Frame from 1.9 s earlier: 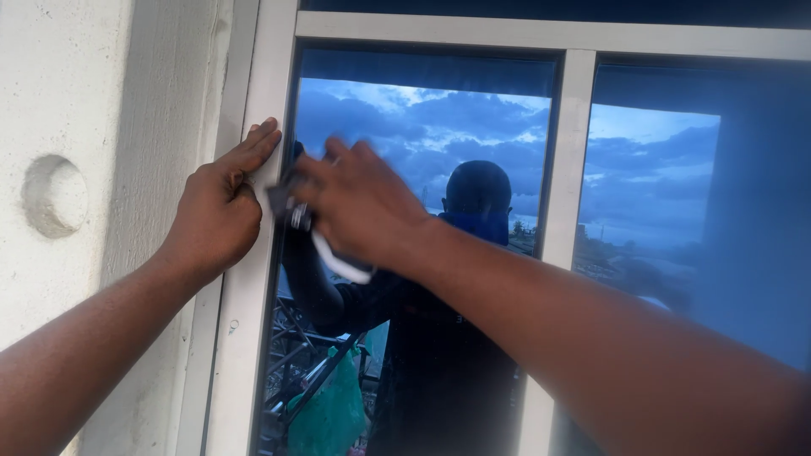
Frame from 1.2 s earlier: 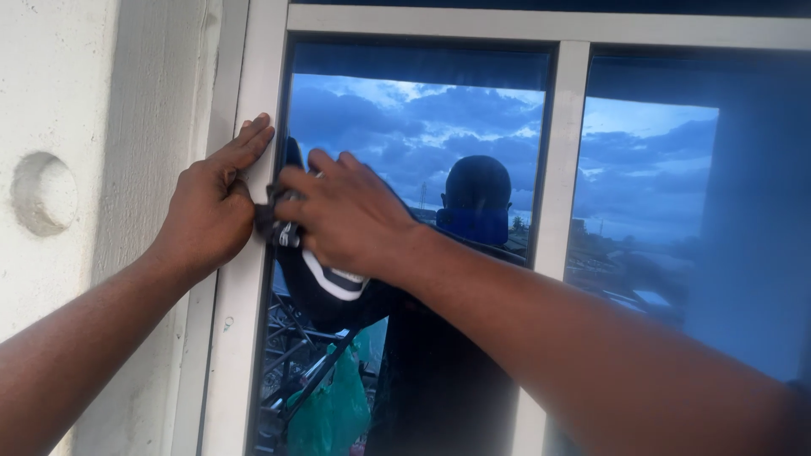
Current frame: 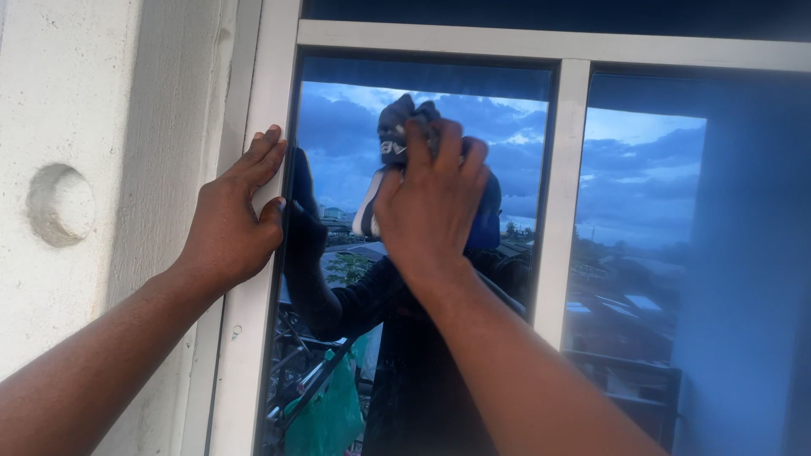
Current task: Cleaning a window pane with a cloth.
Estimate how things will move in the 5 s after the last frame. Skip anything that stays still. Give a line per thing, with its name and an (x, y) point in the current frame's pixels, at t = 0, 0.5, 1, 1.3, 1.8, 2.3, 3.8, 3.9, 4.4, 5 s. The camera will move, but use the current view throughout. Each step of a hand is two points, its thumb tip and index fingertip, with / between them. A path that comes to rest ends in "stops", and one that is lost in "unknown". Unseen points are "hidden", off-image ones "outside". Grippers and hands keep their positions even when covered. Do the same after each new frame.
grey cloth with navy and white striped band: (397, 158) (400, 177) (403, 182) (408, 183) (483, 168) (425, 209) (402, 189) (468, 142) (383, 149) (324, 124)
left hand: (272, 206)/(284, 140) (268, 208)/(283, 141) (269, 209)/(284, 140) (266, 210)/(282, 142) (268, 209)/(287, 141) (264, 209)/(284, 142) (262, 210)/(282, 142) (261, 210)/(281, 143) (254, 204)/(284, 146) (256, 132)/(287, 90)
right hand: (388, 186)/(401, 139) (405, 196)/(405, 146) (419, 189)/(427, 139) (422, 192)/(439, 141) (471, 196)/(490, 145) (448, 219)/(455, 165) (415, 197)/(420, 143) (450, 172)/(461, 121) (388, 177)/(396, 124) (337, 139)/(348, 83)

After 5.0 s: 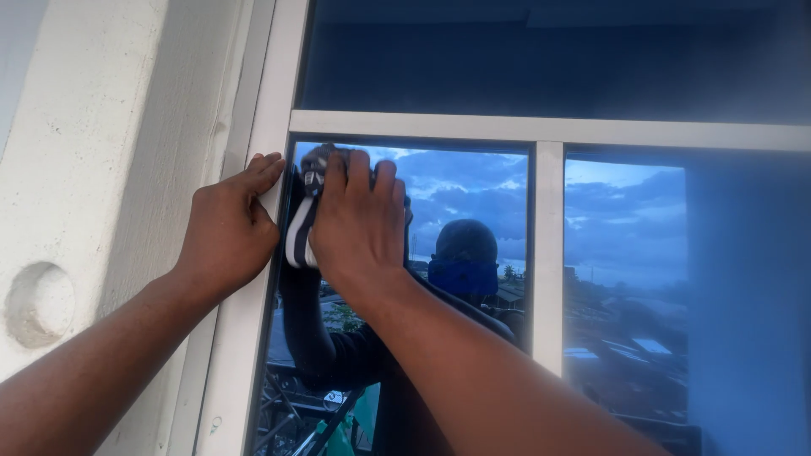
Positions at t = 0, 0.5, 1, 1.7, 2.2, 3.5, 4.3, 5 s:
grey cloth with navy and white striped band: (314, 196) (289, 179) (284, 174) (305, 203) (354, 197) (344, 174) (431, 225) (472, 179)
left hand: (250, 205)/(280, 165) (248, 201)/(276, 153) (245, 203)/(271, 155) (253, 199)/(272, 155) (272, 218)/(274, 157) stops
right hand: (327, 210)/(337, 159) (299, 204)/(311, 152) (297, 181)/(315, 147) (323, 207)/(330, 173) (372, 192)/(378, 152) (355, 188)/(354, 145) (442, 238)/(460, 196) (485, 183)/(511, 161)

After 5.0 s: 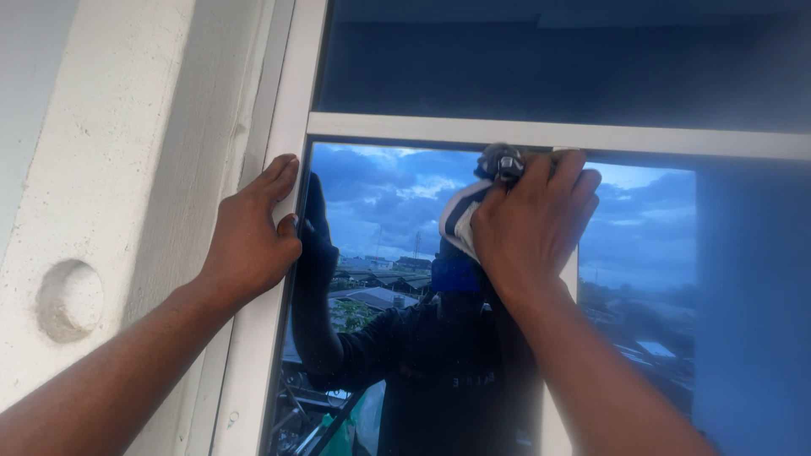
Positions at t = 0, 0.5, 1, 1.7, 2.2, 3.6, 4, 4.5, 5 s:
grey cloth with navy and white striped band: (488, 190) (488, 211) (486, 190) (453, 274) (486, 200) (402, 184) (383, 205) (436, 267) (426, 253)
left hand: (287, 224)/(293, 161) (281, 226)/(294, 164) (280, 226)/(293, 164) (279, 227)/(292, 164) (279, 229)/(295, 166) (270, 232)/(298, 170) (372, 217)/(360, 157) (431, 237)/(414, 177) (408, 235)/(437, 191)
right hand: (501, 195)/(526, 173) (497, 209)/(529, 179) (485, 193)/(522, 169) (462, 279)/(476, 240) (469, 215)/(484, 178) (397, 208)/(405, 166) (369, 227)/(389, 147) (435, 185)/(452, 90) (491, 140)/(507, 104)

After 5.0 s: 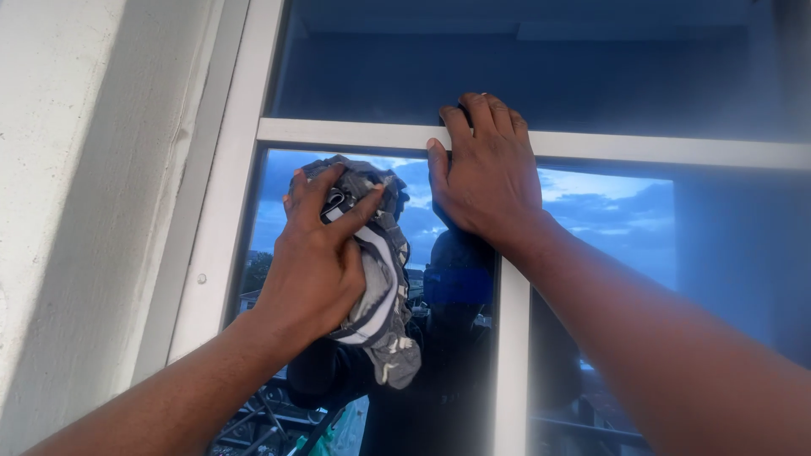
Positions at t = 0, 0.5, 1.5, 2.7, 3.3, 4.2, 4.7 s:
grey cloth with navy and white striped band: (370, 260) (332, 212) (325, 212) (315, 182) (319, 184) (324, 180) (323, 176)
left hand: (351, 242)/(381, 197) (325, 208)/(321, 149) (311, 214)/(311, 153) (297, 208)/(306, 134) (324, 224)/(301, 157) (326, 198)/(295, 121) (328, 204)/(303, 146)
right hand: (435, 145)/(453, 110) (448, 149)/(458, 126) (451, 150)/(461, 131) (450, 152)/(461, 130) (453, 152)/(463, 132) stops

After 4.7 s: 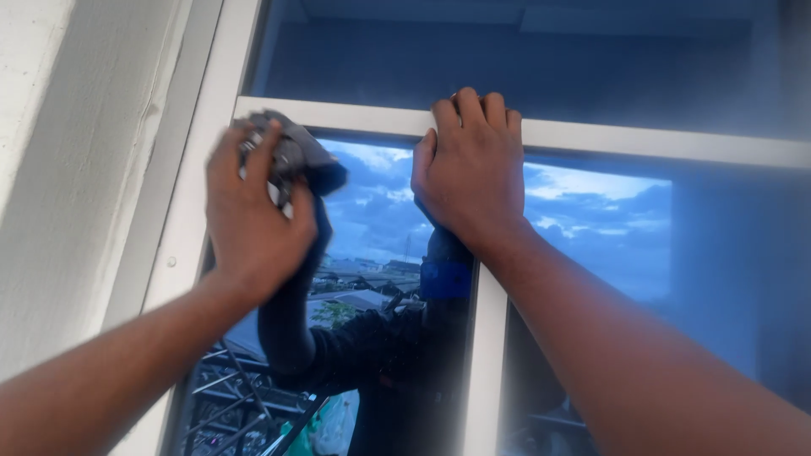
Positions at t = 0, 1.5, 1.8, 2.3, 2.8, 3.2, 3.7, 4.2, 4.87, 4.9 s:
grey cloth with navy and white striped band: (291, 158) (279, 191) (361, 201) (395, 184) (284, 173) (287, 145) (309, 49) (342, 38) (351, 31) (357, 32)
left hand: (297, 188)/(270, 126) (270, 234)/(277, 167) (359, 239)/(363, 172) (380, 228)/(392, 175) (260, 212)/(276, 147) (262, 176)/(281, 116) (290, 81)/(290, 21) (323, 71)/(334, 12) (344, 59)/(328, 7) (357, 64)/(345, 15)
right hand: (432, 141)/(442, 118) (433, 141)/(445, 119) (433, 140)/(445, 117) (439, 134)/(445, 110) (439, 144)/(445, 116) (439, 139)/(445, 110) (441, 66)/(459, 21) (429, 74)/(447, 24) (435, 70)/(451, 24) (435, 71)/(451, 26)

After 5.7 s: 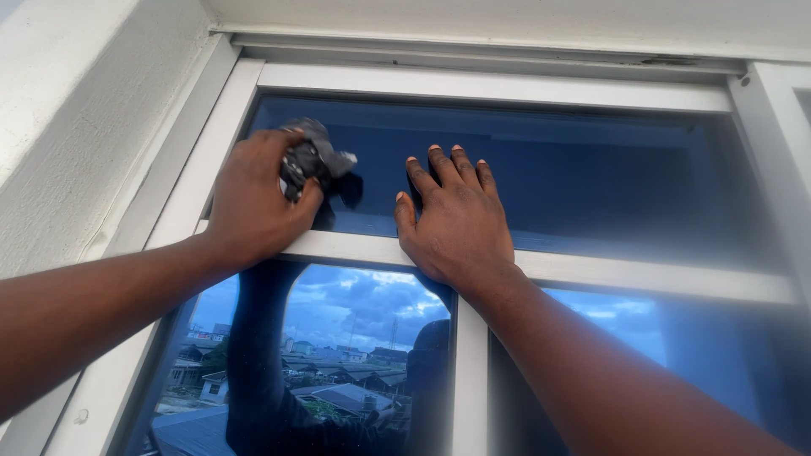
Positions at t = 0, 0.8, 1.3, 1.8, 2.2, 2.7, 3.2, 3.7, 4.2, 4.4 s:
grey cloth with navy and white striped band: (312, 160) (299, 162) (306, 167) (275, 147) (329, 173) (339, 144) (298, 136) (358, 154) (328, 139) (365, 182)
left hand: (311, 188)/(296, 136) (287, 186)/(276, 129) (289, 197)/(295, 140) (265, 171)/(255, 123) (330, 182)/(315, 135) (333, 169)/(322, 103) (301, 151)/(277, 114) (362, 182)/(358, 135) (333, 159)/(313, 131) (357, 207)/(351, 163)
right hand: (403, 200)/(416, 158) (405, 202)/(417, 159) (406, 200)/(418, 158) (408, 200)/(418, 158) (409, 202)/(420, 161) (411, 200)/(419, 159) (414, 197)/(421, 160) (415, 200)/(419, 166) (431, 195)/(423, 165) (426, 198)/(425, 167)

